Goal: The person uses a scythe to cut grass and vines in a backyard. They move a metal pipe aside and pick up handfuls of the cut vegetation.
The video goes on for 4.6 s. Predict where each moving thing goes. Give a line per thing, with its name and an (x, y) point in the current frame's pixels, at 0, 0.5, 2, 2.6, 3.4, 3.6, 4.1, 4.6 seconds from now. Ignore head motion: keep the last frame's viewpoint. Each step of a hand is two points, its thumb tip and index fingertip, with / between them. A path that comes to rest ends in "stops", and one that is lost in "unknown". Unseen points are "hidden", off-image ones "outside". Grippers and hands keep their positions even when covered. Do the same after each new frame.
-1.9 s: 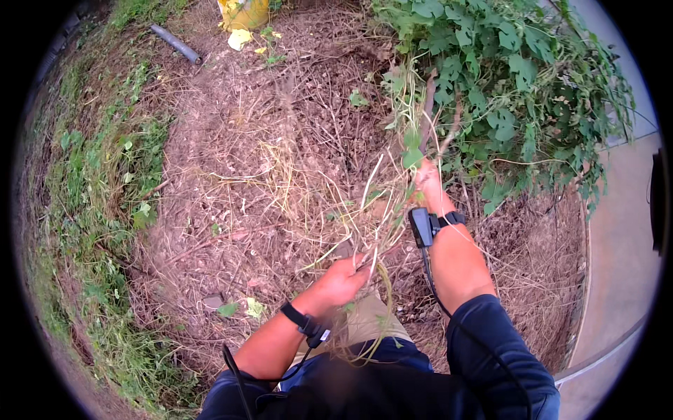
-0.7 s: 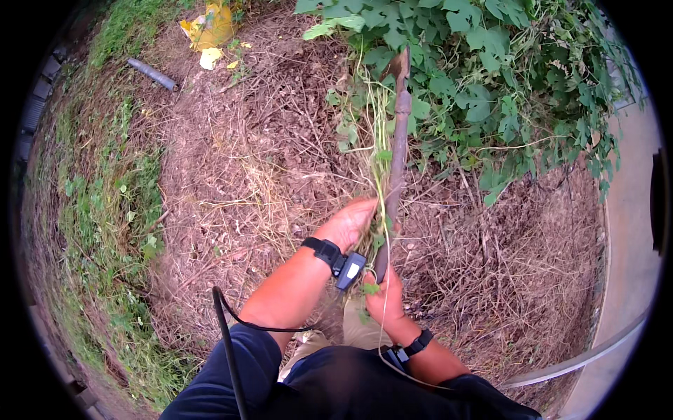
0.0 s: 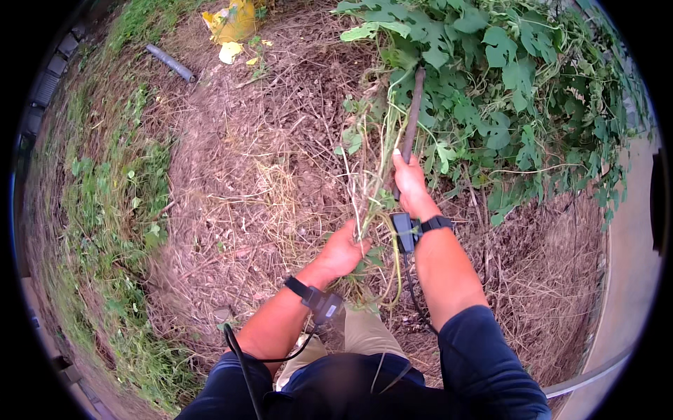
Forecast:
long-handled sickle: (412, 118) (413, 147) (402, 185) (410, 225) (359, 209) (344, 208) (342, 220) (383, 276)
bunch of green vine stems: (372, 205) (370, 231) (293, 275) (278, 296) (148, 374) (154, 401) (158, 414) (157, 405)
left hand: (370, 241)/(366, 226) (364, 280)/(362, 263) (274, 330)/(264, 318) (265, 325)/(260, 310) (151, 404)/(146, 401) (150, 416)/(144, 414) outside (153, 414)/(154, 414)
right hand: (395, 152)/(393, 156) (396, 174)/(391, 177) (413, 281)/(417, 275) (424, 299)/(432, 298) (372, 277)/(382, 274) (357, 261)/(368, 259) (359, 309)/(367, 306) (397, 343)/(407, 346)

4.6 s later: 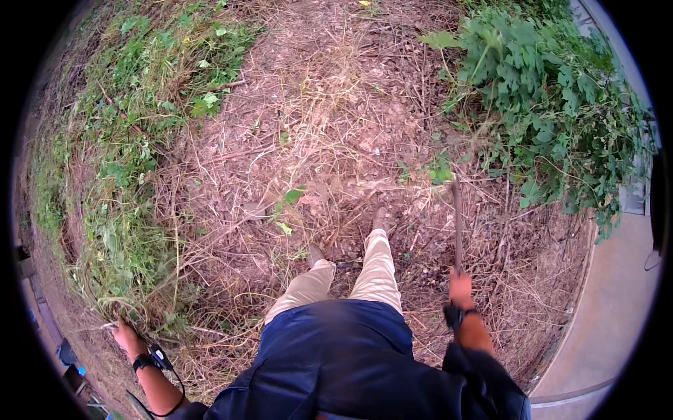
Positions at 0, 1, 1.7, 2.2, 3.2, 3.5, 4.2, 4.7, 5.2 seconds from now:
long-handled sickle: (457, 205) (423, 151) (462, 321) (448, 230) (442, 229) (442, 208) (437, 208) (477, 236) (483, 252)
bunch of green vine stems: (128, 302) (94, 298) (108, 224) (98, 249) (144, 217) (149, 221) (214, 189) (379, 166) (466, 165)
left hand: (119, 313)/(118, 314) (82, 306)/(87, 312) (102, 222)/(104, 234) (88, 251)/(92, 258) (145, 214)/(140, 217) (147, 220)/(142, 217) (221, 194)/(210, 188) (387, 170)/(376, 160) (469, 198)/(468, 191)
right hand: (452, 270)/(454, 278) (426, 194)/(428, 200) (452, 345)/(456, 350) (442, 247)/(434, 253) (449, 253)/(441, 258) (445, 218)/(441, 219) (448, 244)/(439, 248) (487, 307)/(475, 311) (490, 348)/(479, 350)

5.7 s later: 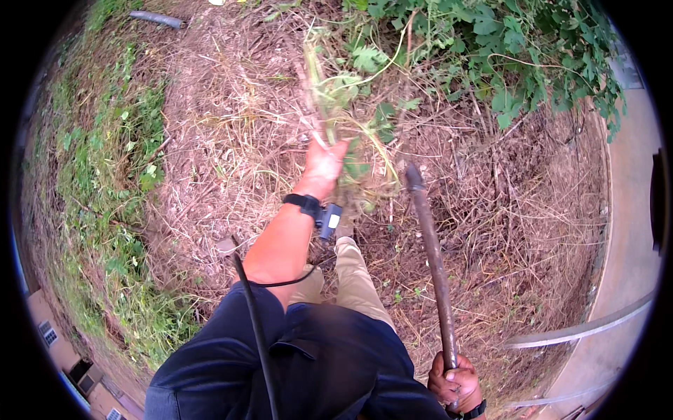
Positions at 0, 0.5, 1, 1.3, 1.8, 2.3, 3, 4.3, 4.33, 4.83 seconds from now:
long-handled sickle: (434, 257) (332, 251) (133, 294) (120, 287) (220, 263) (246, 279) (421, 170) (402, 167) (405, 168) (413, 97)
bunch of green vine stems: (339, 126) (155, 209) (143, 359) (159, 374) (108, 308) (199, 156) (112, 269) (154, 146) (154, 146) (155, 188)
left hand: (346, 142)/(339, 134) (163, 212)/(156, 206) (140, 366)/(145, 365) (164, 381)/(171, 379) (111, 311)/(106, 309) (192, 186)/(179, 173) (120, 285)/(110, 282) (164, 170)/(152, 158) (163, 172)/(152, 160) (165, 210)/(154, 200)
right hand: (450, 373)/(439, 371) (391, 388)/(387, 383) (198, 354)/(208, 352) (165, 321)/(171, 317) (287, 313)/(294, 307) (326, 311)/(327, 300) (413, 190)/(418, 197) (399, 224)/(399, 230) (399, 222)/(400, 230) (402, 141)/(404, 146)

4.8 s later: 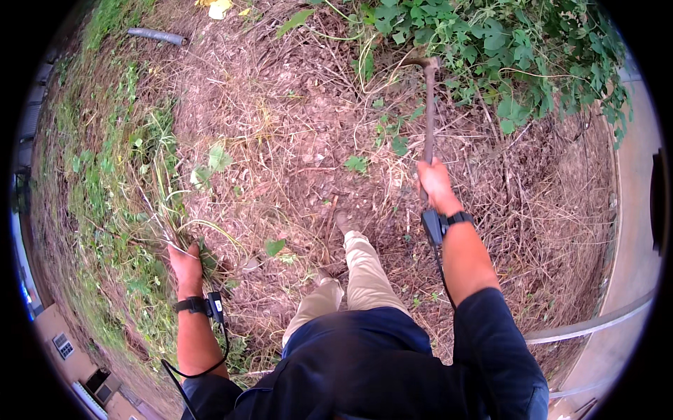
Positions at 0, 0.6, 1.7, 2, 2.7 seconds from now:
long-handled sickle: (429, 121) (437, 226) (413, 284) (415, 277) (420, 218)
bunch of green vine stems: (181, 223) (214, 202) (400, 163) (422, 153) (357, 131)
left hand: (193, 244)/(181, 234) (224, 227)/(213, 215) (415, 192)/(386, 166) (425, 173)/(412, 167) (338, 135)/(347, 134)
right hand: (419, 165)/(422, 169) (431, 285)/(440, 283) (387, 371)/(397, 369) (393, 378)/(403, 377) (407, 336)/(415, 332)

